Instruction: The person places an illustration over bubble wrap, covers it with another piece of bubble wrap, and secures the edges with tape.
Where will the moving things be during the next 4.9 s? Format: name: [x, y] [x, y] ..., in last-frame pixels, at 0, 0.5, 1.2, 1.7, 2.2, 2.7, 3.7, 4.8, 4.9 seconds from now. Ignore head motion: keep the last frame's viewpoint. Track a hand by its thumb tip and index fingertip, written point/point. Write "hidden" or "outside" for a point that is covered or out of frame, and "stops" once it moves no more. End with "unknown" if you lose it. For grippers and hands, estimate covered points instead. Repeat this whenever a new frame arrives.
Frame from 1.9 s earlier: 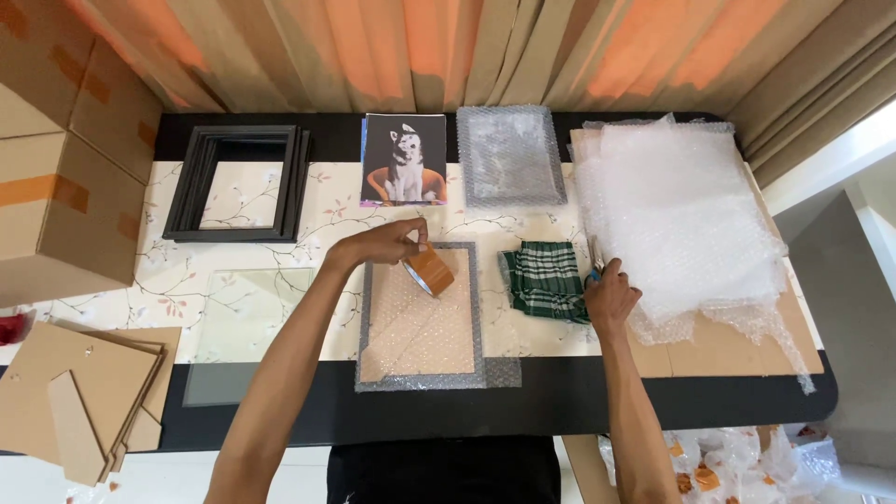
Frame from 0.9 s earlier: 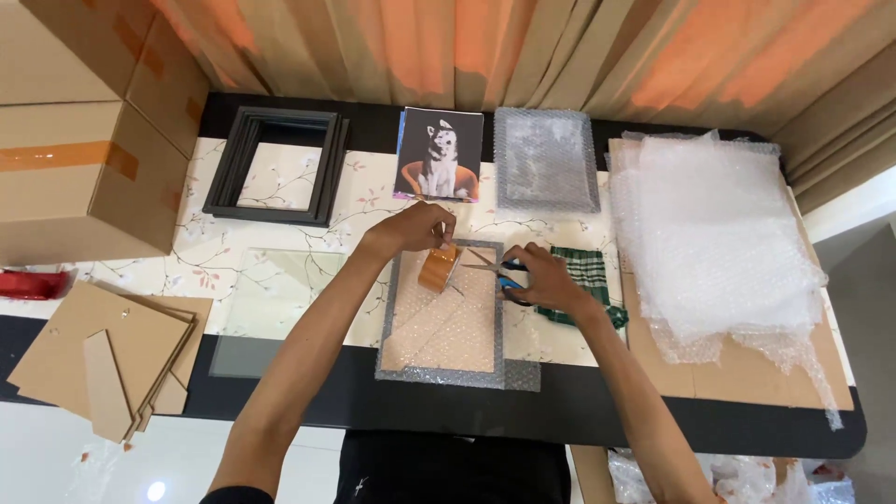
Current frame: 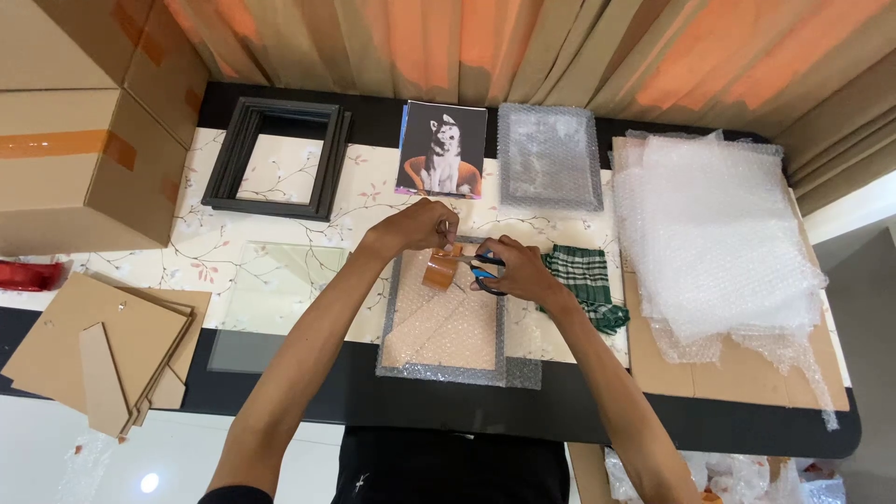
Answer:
brown packing tape roll: [440, 270] [440, 270] [440, 269] [453, 266] [453, 266] [453, 266] [453, 266] [438, 247] [423, 231]
blue-handled scissors: [476, 266] [474, 263] [478, 267] [547, 271] hidden hidden [557, 288] stops
short brown tape piece: hidden hidden [451, 241] [458, 228] [488, 255] [511, 252] [570, 241] [545, 258] [537, 256]
left hand: [446, 248]/[449, 245] [445, 248]/[448, 246] [451, 248]/[451, 242] [458, 232]/[455, 226] [484, 253]/[492, 243] [489, 264]/[507, 259] [537, 298]/[534, 296] [451, 265]/[429, 250] [436, 248]/[415, 238]
right hand: [480, 284]/[477, 256] [484, 281]/[476, 257] [477, 291]/[479, 261] [559, 292]/[557, 276] [528, 265]/[525, 278] [510, 247]/[501, 262] [573, 243]/[571, 251] [548, 259]/[541, 262] [538, 257]/[532, 259]

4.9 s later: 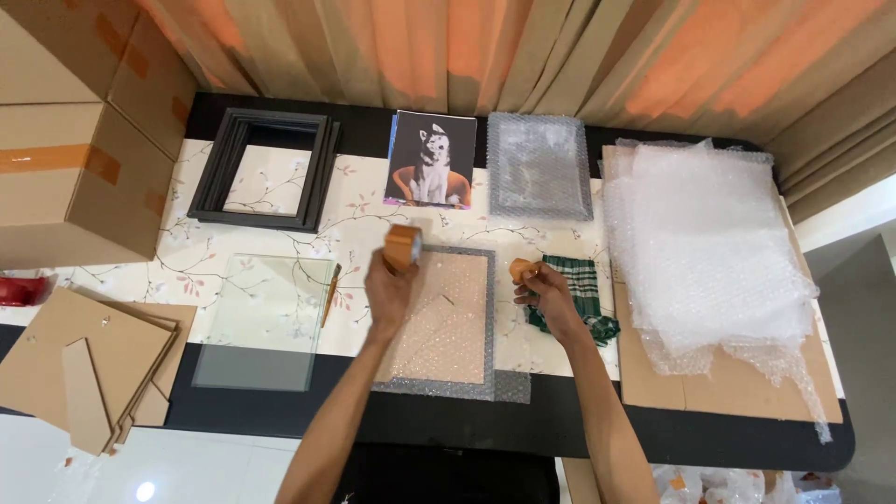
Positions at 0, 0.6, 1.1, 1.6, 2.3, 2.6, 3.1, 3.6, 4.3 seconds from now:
brown packing tape roll: [403, 248] [339, 219] stops
short brown tape piece: [522, 270] [511, 270] [515, 270] [549, 268] [591, 277] [587, 280] [563, 275] [507, 259] [489, 243]
left hand: [420, 262]/[399, 252] [358, 233]/[328, 223] [356, 237]/[318, 216] [398, 248]/[387, 234] [542, 287]/[523, 261] [529, 289]/[522, 258] [500, 278]/[499, 280] [474, 288]/[476, 279] [467, 292]/[473, 280]
right hand: [523, 271]/[518, 273] [511, 273]/[508, 273] [515, 273]/[513, 274] [553, 272]/[544, 271] [594, 273]/[591, 284] [588, 280]/[585, 288] [566, 276]/[560, 280] [507, 268]/[503, 265] [487, 253]/[486, 248]

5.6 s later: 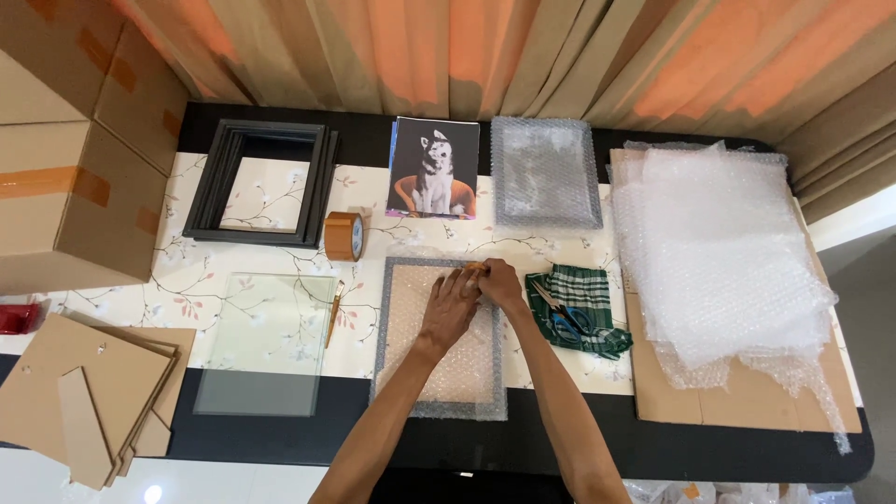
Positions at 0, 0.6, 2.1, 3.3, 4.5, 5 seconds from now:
brown packing tape roll: [344, 237] [344, 237] [344, 237] [344, 237] [355, 252] [392, 273]
left hand: [475, 304]/[479, 293] [474, 307]/[482, 293] [478, 307]/[472, 268] [314, 242]/[315, 221] [348, 239]/[348, 236] [382, 255]/[380, 255]
right hand: [479, 274]/[479, 276] [466, 264]/[475, 273] [492, 267]/[509, 259] [517, 309]/[518, 299] [399, 297]/[401, 289] [390, 280]/[399, 287]

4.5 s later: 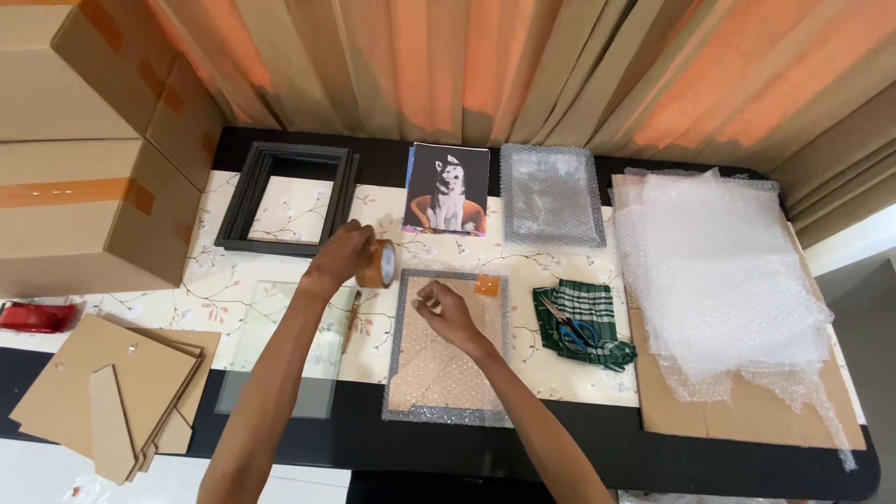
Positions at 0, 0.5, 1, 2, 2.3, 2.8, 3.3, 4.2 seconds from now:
brown packing tape roll: [375, 263] [412, 283] [431, 292] [434, 308] stops
blue-handled scissors: [566, 323] [566, 323] [566, 323] [566, 323] [566, 323] [567, 321] [531, 312] [466, 298]
left hand: [371, 250]/[371, 247] [405, 262]/[403, 261] [422, 275]/[420, 272] [429, 279]/[428, 274] [431, 280]/[433, 279] [440, 282]/[441, 281] [438, 283]/[439, 281] [437, 290]/[437, 288]
right hand: [418, 304]/[420, 296] [411, 285]/[419, 293] [426, 303]/[446, 308] [437, 332]/[438, 322] [465, 330]/[465, 321] [570, 339]/[586, 335] [539, 330]/[545, 303] [473, 317]/[477, 293]

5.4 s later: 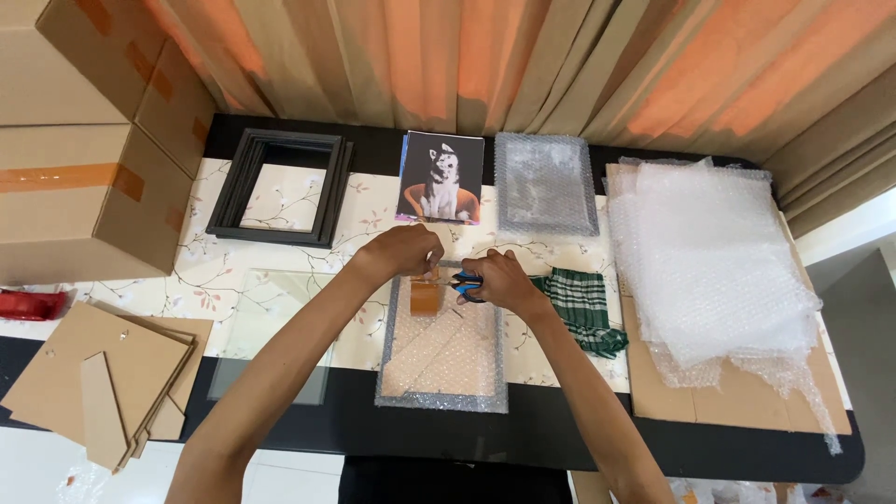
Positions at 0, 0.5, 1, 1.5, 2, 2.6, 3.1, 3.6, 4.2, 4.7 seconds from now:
brown packing tape roll: [426, 295] [425, 296] [423, 298] [425, 298] [425, 291] [425, 291] [408, 280] [358, 244] [368, 255] [369, 256]
blue-handled scissors: [456, 284] [451, 284] [449, 286] [449, 287] [533, 286] [597, 305] stops
short brown tape piece: hidden hidden hidden [422, 277] [416, 226] [407, 248] [383, 246] [322, 207] [370, 225] [427, 261]
left hand: [425, 274]/[426, 272] [425, 272]/[426, 273] [424, 273]/[426, 273] [424, 271]/[425, 267] [411, 235]/[409, 236] [402, 243]/[406, 254] [372, 240]/[391, 252] [307, 203]/[342, 207] [370, 225]/[369, 226] [432, 266]/[421, 240]
right hand: [466, 296]/[472, 282] [468, 296]/[475, 284] [460, 305]/[470, 286] [460, 308]/[469, 286] [528, 300]/[540, 295] [527, 312]/[530, 302] [419, 301]/[423, 290] [393, 299]/[391, 279] [422, 317]/[418, 311] [462, 297]/[454, 299]

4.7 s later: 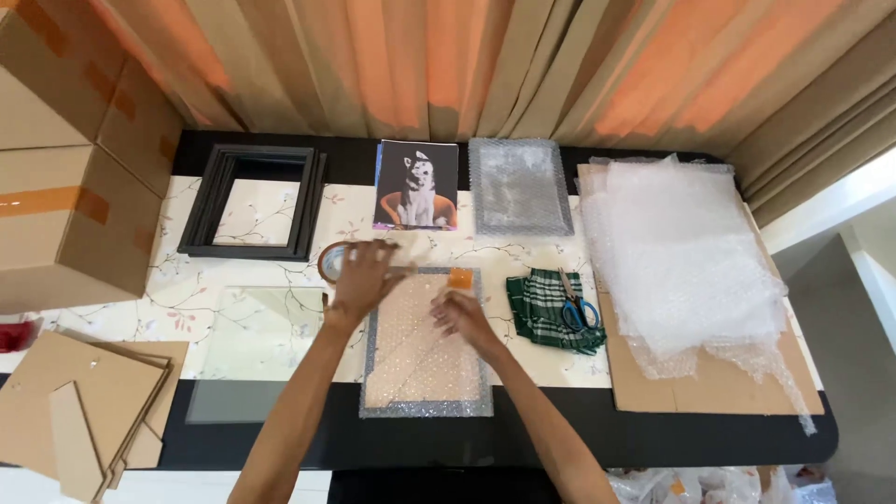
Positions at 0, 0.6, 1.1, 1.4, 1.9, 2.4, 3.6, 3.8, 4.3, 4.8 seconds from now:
short brown tape piece: [403, 270] [438, 298] [457, 293] [454, 299] [459, 303] [474, 337] [468, 373] [466, 377] stops
left hand: [408, 274]/[396, 250] [430, 299]/[421, 289] [433, 298]/[430, 298] [435, 297]/[435, 302] [442, 312]/[444, 310] [468, 344]/[467, 313] [462, 374]/[464, 364] [459, 369]/[462, 371] [455, 375]/[454, 381] [453, 373]/[453, 380]
right hand: [439, 304]/[432, 307] [433, 296]/[437, 285] [454, 299]/[454, 279] [459, 287]/[452, 279] [460, 302]/[467, 279] [472, 347]/[474, 320] [472, 360]/[472, 363] [472, 367]/[469, 365] [475, 382]/[474, 366] [474, 384]/[473, 376]

